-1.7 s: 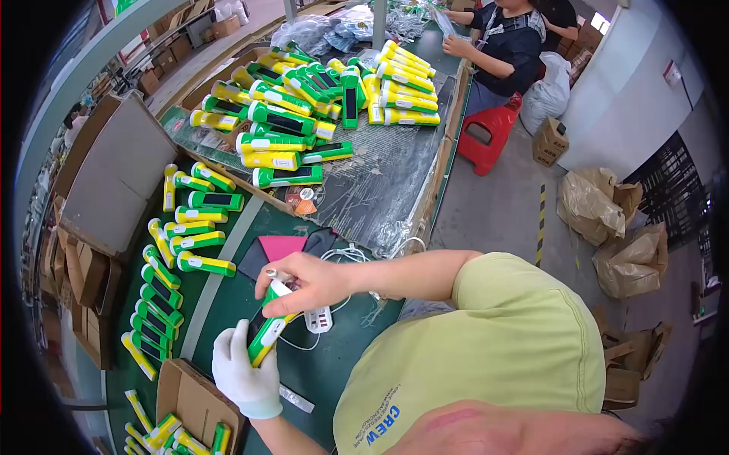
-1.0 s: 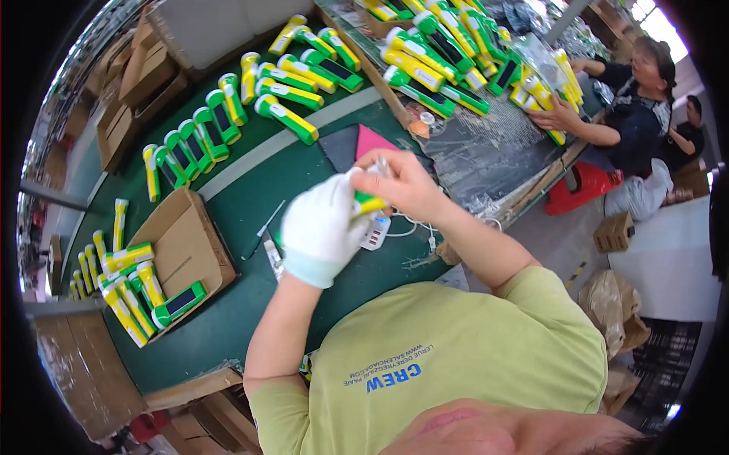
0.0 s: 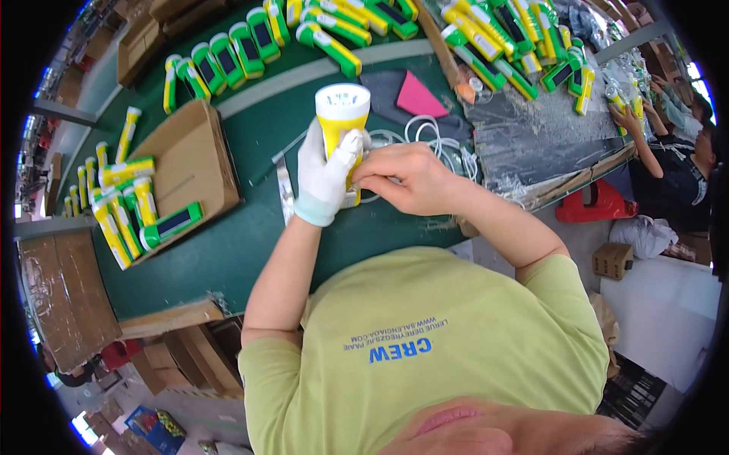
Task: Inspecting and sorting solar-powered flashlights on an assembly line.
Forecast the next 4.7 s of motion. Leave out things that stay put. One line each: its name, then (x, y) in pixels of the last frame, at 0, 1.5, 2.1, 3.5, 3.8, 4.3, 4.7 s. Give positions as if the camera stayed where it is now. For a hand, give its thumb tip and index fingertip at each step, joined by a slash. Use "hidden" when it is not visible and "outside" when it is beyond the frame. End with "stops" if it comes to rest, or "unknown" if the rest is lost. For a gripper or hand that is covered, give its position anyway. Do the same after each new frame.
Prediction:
green and yellow solar flashlight: (344, 142) (327, 184) (369, 194) (521, 83) (536, 97) (554, 114) (556, 117)
green and yellow solar flashlight: (171, 225) (171, 225) (171, 225) (171, 225) (171, 225) (176, 210) (288, 152)
white charging cable: (427, 134) (427, 133) (450, 188) (462, 159) (469, 150) (482, 155) (436, 166)
left hand: (356, 131)/(351, 117) (317, 156)/(339, 158) (407, 191)/(399, 175) (305, 136)/(343, 124) (212, 153)/(223, 141) (173, 221)/(177, 203) (255, 204)/(223, 160)
right hand: (367, 185)/(362, 181) (421, 163)/(417, 149) (361, 148)/(378, 139) (439, 151)/(436, 142) (526, 134)/(538, 134) (523, 105)/(532, 108) (432, 130)/(434, 147)

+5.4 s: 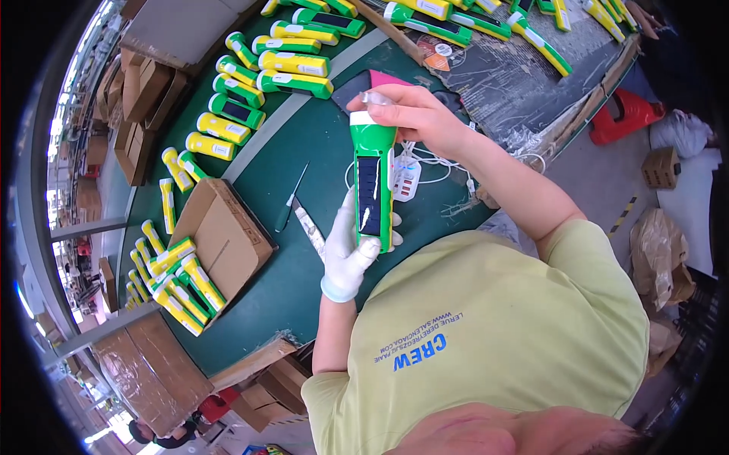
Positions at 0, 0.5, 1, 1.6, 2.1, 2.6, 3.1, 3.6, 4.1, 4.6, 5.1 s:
green and yellow solar flashlight: (374, 182) (386, 176) (294, 209) (304, 199) (312, 190) (314, 203) (335, 215) (300, 221) (532, 10) (629, 28) (382, 151)
white charging cable: (439, 159) (445, 157) (427, 155) (406, 127) (424, 146) (407, 123) (401, 124) (426, 138) (456, 117) (492, 111) (411, 178)
left hand: (378, 241)/(361, 185) (396, 231)/(381, 182) (293, 168)/(318, 165) (317, 150)/(330, 145) (315, 150)/(326, 137) (299, 167)/(350, 137) (323, 179)/(365, 163) (349, 190)/(333, 169) (354, 170)/(322, 135) (300, 102)/(285, 105) (346, 178)/(344, 150)
right hand: (373, 112)/(354, 109) (365, 139)/(352, 116) (413, 129)/(399, 118) (372, 190)/(354, 189) (398, 227)/(391, 230) (389, 170)/(378, 175) (379, 169)/(369, 166) (409, 116)/(409, 107) (481, 74)/(486, 53) (621, 55)/(614, 51) (482, 138)/(468, 115)

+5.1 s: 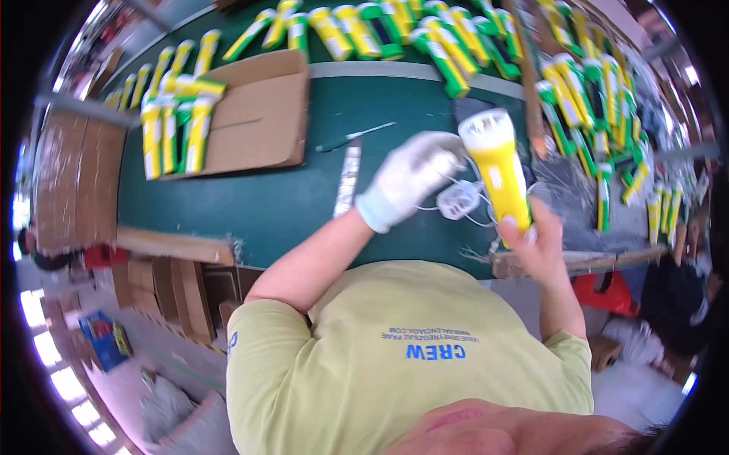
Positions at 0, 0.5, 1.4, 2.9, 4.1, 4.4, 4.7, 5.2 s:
green and yellow solar flashlight: (501, 173) (205, 245) (233, 314) hidden hidden hidden hidden hidden
green and yellow solar flashlight: hidden hidden hidden (492, 106) (424, 150) (444, 135) (442, 117) (447, 152)
white charging cable: (487, 207) (411, 188) (427, 179) (540, 204) (512, 180) (513, 164) (503, 192) (514, 160)
left hand: (454, 164)/(457, 142) (191, 245)/(205, 222) (238, 319)/(223, 314) (419, 81)/(414, 77) (408, 124)/(422, 135) (437, 122)/(433, 119) (438, 94)/(447, 96) (408, 112)/(453, 128)
right hand: (563, 224)/(558, 202) (409, 221)/(412, 189) (421, 200)/(422, 191) (496, 156)/(510, 117) (458, 189)/(458, 176) (444, 174)/(441, 167) (424, 225)/(423, 220) (474, 169)/(464, 164)

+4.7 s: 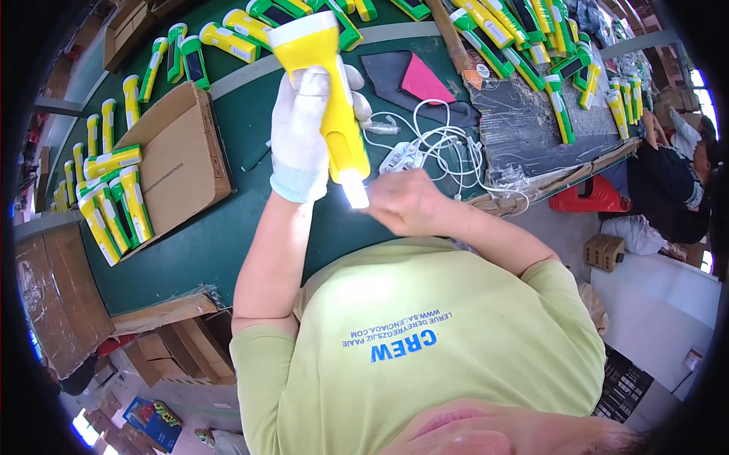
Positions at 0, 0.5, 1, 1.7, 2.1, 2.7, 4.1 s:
green and yellow solar flashlight: (327, 100) (347, 137) (353, 144) (305, 137) (376, 120) (607, 90) (588, 118)
green and yellow solar flashlight: (136, 205) (136, 205) (136, 205) (136, 205) (136, 205) (136, 205) (350, 135)
white charging cable: (444, 142) (441, 107) (444, 105) (450, 138) (451, 138) (487, 127) (477, 149)
left hand: (322, 73)/(339, 68) (304, 102)/(363, 96) (336, 130)/(343, 113) (262, 97)/(313, 94) (352, 90)/(371, 90) (307, 117)/(309, 87) (329, 149)/(357, 117)
right hand: (371, 207)/(368, 202) (399, 133)/(387, 131) (388, 136)/(382, 127) (457, 162)/(479, 156) (374, 185)/(371, 157) (549, 104)/(552, 89) (427, 89)/(383, 102)

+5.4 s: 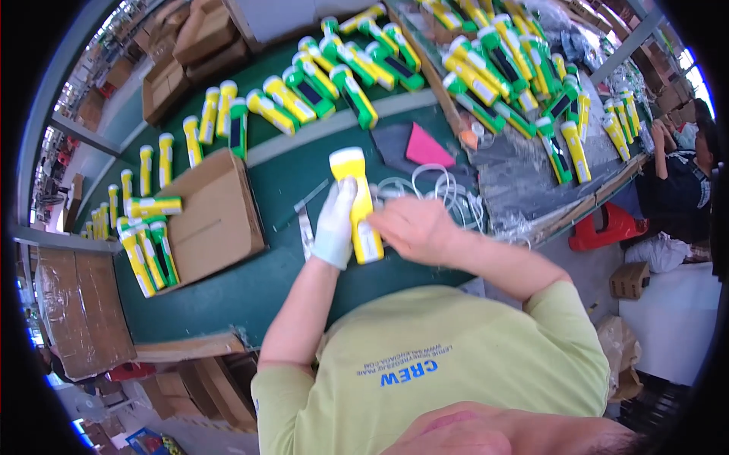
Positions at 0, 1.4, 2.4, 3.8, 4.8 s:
green and yellow solar flashlight: (358, 206) (362, 220) (528, 133) (580, 151) (580, 151)
green and yellow solar flashlight: (137, 263) (137, 263) (137, 263) (319, 236) (354, 185)
white charging cable: (439, 188) (428, 174) (462, 196) (430, 216) (434, 200)
left hand: (347, 179)/(362, 180) (357, 206)/(368, 191) (401, 221)/(358, 163) (306, 207)/(318, 214) (337, 161)/(362, 164)
right hand: (385, 224)/(378, 217) (395, 211)/(390, 205) (514, 160)/(504, 149) (426, 197)/(424, 168) (435, 182)/(428, 172)

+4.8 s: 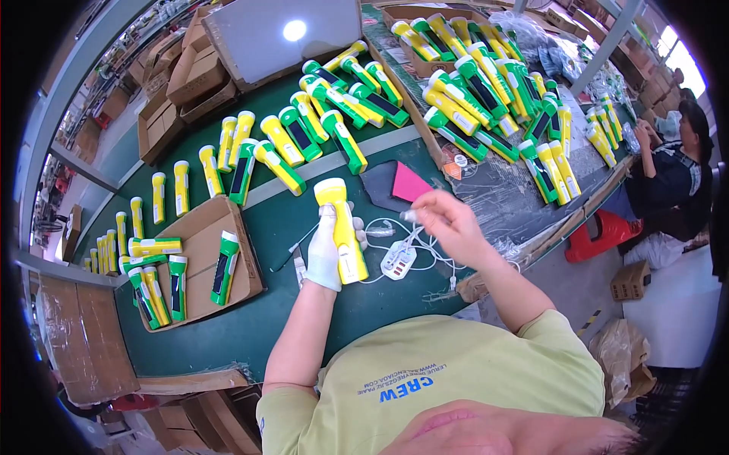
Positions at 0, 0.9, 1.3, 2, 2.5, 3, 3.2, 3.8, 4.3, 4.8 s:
green and yellow solar flashlight: (341, 231) (353, 231) (364, 268) (369, 283) (402, 280) (358, 252) (372, 236) (552, 159) (551, 166) (551, 166)
green and yellow solar flashlight: (279, 167) (279, 167) (279, 167) (279, 167) (279, 167) (279, 167) (279, 167) (296, 173) (299, 178) (352, 241)
white charging cable: (419, 237) (431, 238) (416, 215) (456, 214) (441, 222) (429, 229) (434, 226) (483, 213) (466, 233) (428, 256)
left hand: (326, 205)/(350, 206) (338, 204)/(367, 201) (334, 232)/(381, 235) (364, 286)/(364, 262) (394, 264)/(387, 243) (335, 222)/(359, 218) (391, 243)/(374, 222) (286, 197)/(301, 168) (283, 199)/(275, 183) (343, 265)/(319, 226)
right hand: (419, 220)/(412, 210) (377, 281)/(363, 271) (389, 244)/(382, 240) (415, 274)/(434, 255) (372, 243)/(379, 231) (382, 282)/(396, 258) (389, 281)/(395, 232) (551, 177)/(565, 165) (503, 202)/(510, 198) (402, 215)/(386, 207)

